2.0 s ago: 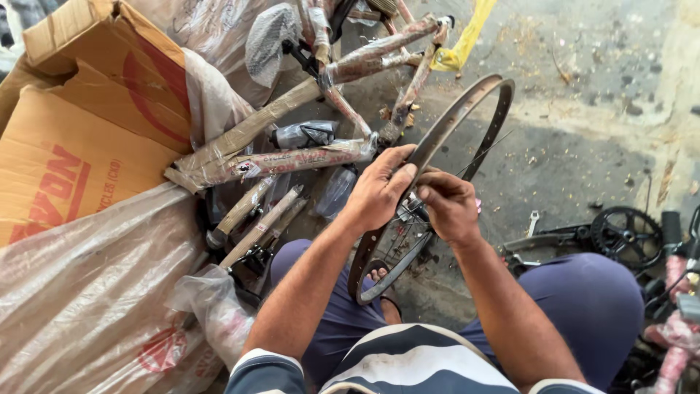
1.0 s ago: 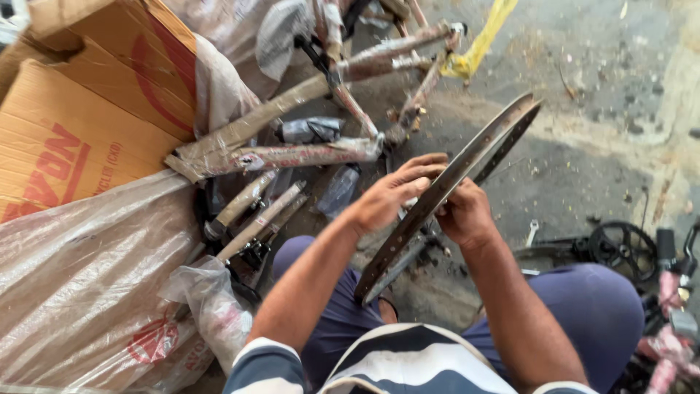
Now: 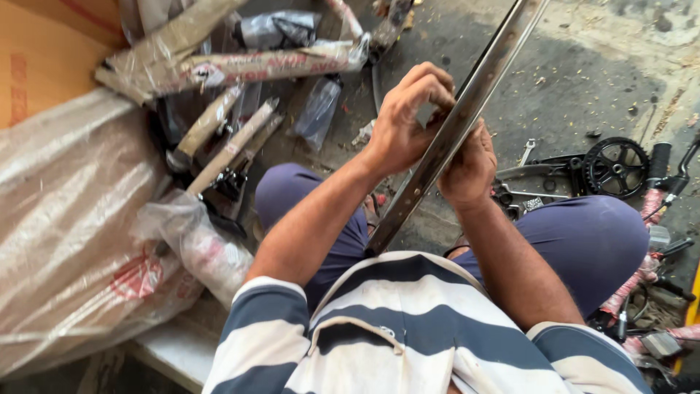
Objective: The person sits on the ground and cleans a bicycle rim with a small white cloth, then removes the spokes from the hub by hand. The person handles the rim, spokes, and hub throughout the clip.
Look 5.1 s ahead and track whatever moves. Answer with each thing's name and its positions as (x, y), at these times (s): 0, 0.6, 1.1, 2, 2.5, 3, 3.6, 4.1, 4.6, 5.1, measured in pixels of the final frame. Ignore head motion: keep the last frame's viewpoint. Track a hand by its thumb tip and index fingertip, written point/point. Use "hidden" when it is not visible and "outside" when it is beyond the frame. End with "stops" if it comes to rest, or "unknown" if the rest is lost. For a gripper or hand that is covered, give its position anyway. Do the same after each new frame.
small white cloth: (427, 114) (415, 121) (414, 118) (419, 115) (416, 124) (423, 118) (424, 124) (420, 119) stops
left hand: (463, 124)/(455, 105) (450, 140)/(447, 103) (440, 135)/(449, 106) (456, 127)/(446, 105) (445, 139)/(460, 108) (461, 124)/(457, 110) (459, 144)/(463, 104) (460, 128)/(448, 109) (459, 135)/(459, 116) (466, 129)/(455, 114)
right hand: (477, 124)/(454, 121) (466, 112)/(443, 103) (446, 116)/(433, 118) (463, 116)/(440, 112) (454, 115)/(440, 118) (484, 112)/(454, 107) (480, 121)/(447, 122) (463, 115)/(453, 112) (467, 123)/(442, 118) (469, 120)/(443, 122)

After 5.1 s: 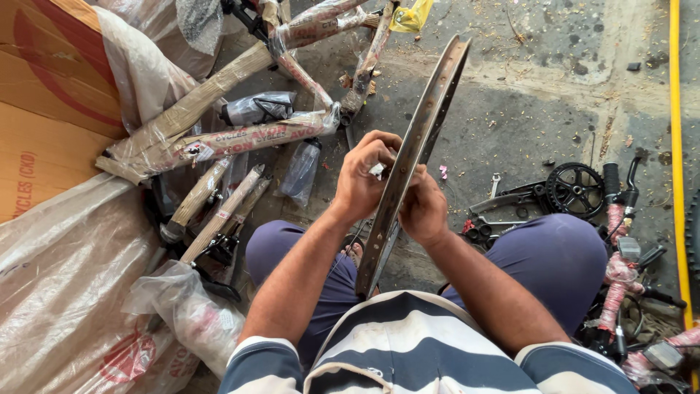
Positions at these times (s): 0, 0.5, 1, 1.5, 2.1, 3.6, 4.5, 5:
left hand: (418, 176)/(406, 164) (407, 190)/(404, 160) (407, 191)/(412, 166) (407, 177)/(397, 169) (392, 200)/(405, 168) (413, 180)/(409, 163) (422, 179)/(410, 160) (424, 173)/(408, 162)
right hand: (422, 168)/(401, 172) (429, 164)/(394, 166) (412, 166)/(400, 171) (435, 169)/(409, 170) (414, 166)/(405, 174) (414, 158)/(398, 166) (415, 167)/(401, 168) (410, 178)/(396, 176)

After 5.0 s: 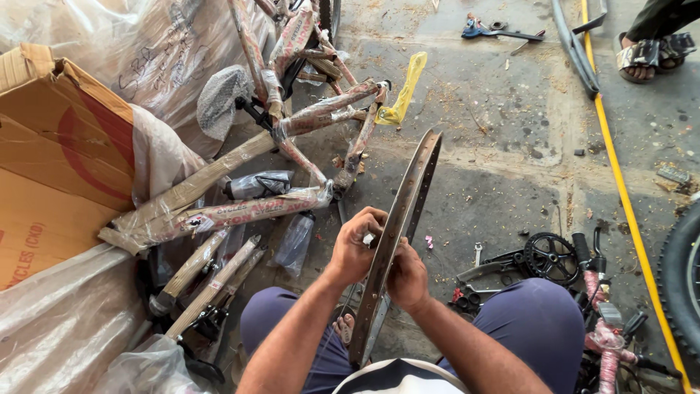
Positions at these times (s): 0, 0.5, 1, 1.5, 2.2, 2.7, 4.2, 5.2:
metal bicycle rim with hub and spokes: (392, 247) (395, 250) (392, 251) (397, 251) (398, 250) (396, 248) (394, 230) (390, 230)
left hand: (405, 245)/(391, 236) (392, 259)/(389, 235) (389, 262)/(397, 239) (395, 255)/(398, 236) (390, 259)/(393, 234) (389, 254)/(394, 235) (390, 234)/(384, 207) (384, 230)/(371, 198)
right hand: (394, 251)/(381, 249) (403, 238)/(387, 243) (399, 234)/(386, 239) (401, 238)/(387, 243) (402, 237)/(389, 245) (402, 236)/(388, 243) (394, 214)/(390, 205) (391, 221)/(384, 209)

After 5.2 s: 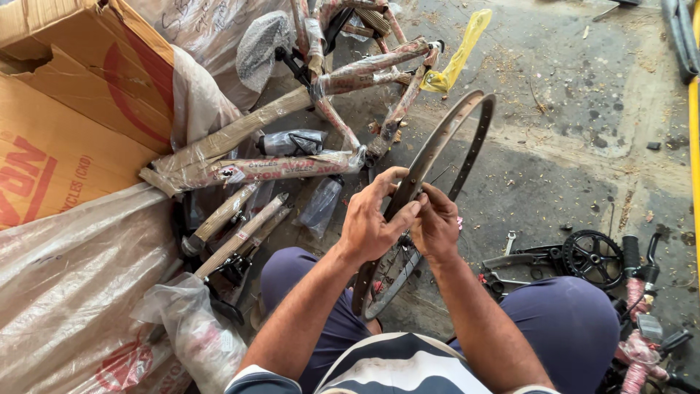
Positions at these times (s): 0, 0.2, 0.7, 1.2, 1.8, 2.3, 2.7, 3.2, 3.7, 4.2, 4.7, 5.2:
left hand: (416, 205)/(406, 169) (418, 219)/(416, 175) (418, 222)/(420, 183) (423, 221)/(416, 187) (426, 224)/(413, 205) (424, 220)/(416, 184) (425, 225)/(420, 187) (426, 235)/(431, 193) (428, 226)/(415, 202) (422, 217)/(419, 190) (426, 220)/(423, 193) (422, 215)/(420, 189)
right hand: (423, 197)/(418, 183) (428, 190)/(426, 180) (429, 207)/(405, 195) (428, 211)/(414, 202) (423, 211)/(418, 188) (433, 205)/(430, 194) (434, 196)/(428, 186) (435, 197)/(424, 188) (430, 210)/(415, 203) (410, 213)/(428, 191) (425, 212)/(422, 195) (422, 210)/(424, 201)

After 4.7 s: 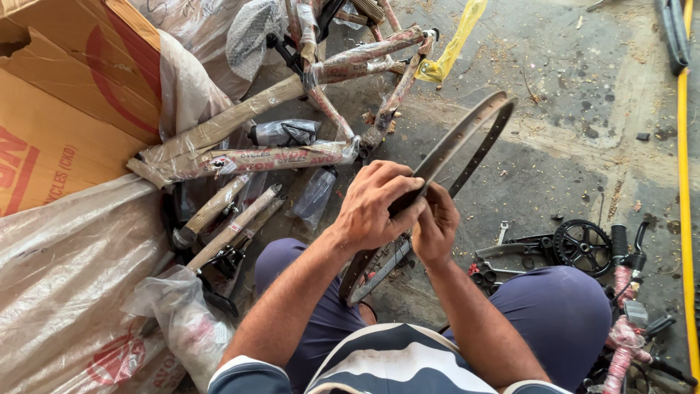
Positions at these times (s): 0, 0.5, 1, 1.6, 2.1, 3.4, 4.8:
metal bicycle rim with hub and spokes: (425, 199) (423, 199) (422, 199) (417, 204) (409, 215) (411, 218) (411, 223)
left hand: (423, 208)/(419, 181) (418, 204)/(416, 177) (417, 203)/(415, 181) (415, 199)/(422, 198) (424, 198)/(432, 194) (427, 204)/(435, 198) (418, 220)/(429, 196)
right hand: (420, 201)/(418, 185) (418, 199)/(420, 191) (419, 192)/(423, 182) (439, 188)/(439, 187) (407, 194)/(418, 192) (413, 203)/(430, 200) (420, 141)/(414, 137)

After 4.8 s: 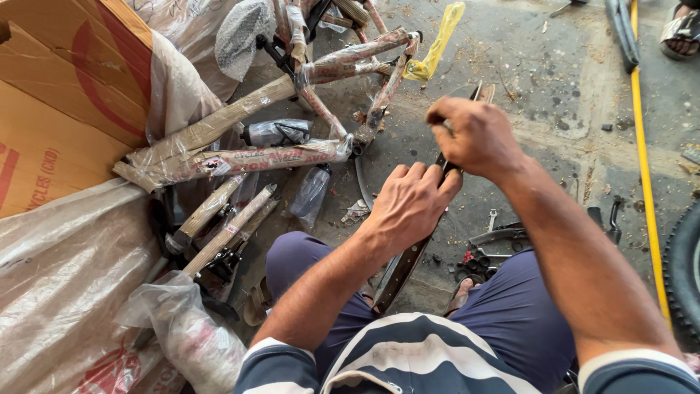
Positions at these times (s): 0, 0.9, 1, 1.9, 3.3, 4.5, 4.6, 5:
metal bicycle rim with hub and spokes: (432, 201) (435, 200) (435, 198) (430, 187) (429, 173) (430, 180) stops
small white cloth: hidden hidden hidden (478, 163) (409, 169) hidden hidden (409, 182)
left hand: (440, 197)/(450, 174) (382, 192)/(372, 190) (371, 215)/(364, 211) (415, 160)/(419, 165) (405, 164)/(409, 152) (417, 187)/(426, 156) (421, 191)/(433, 161) (437, 189)/(426, 176)
right hand: (437, 125)/(430, 122) (437, 131)/(433, 124) (436, 129)/(432, 122) (479, 159)/(485, 149) (417, 169)/(404, 165) (429, 162)/(415, 153) (427, 164)/(413, 152) (442, 192)/(431, 172)

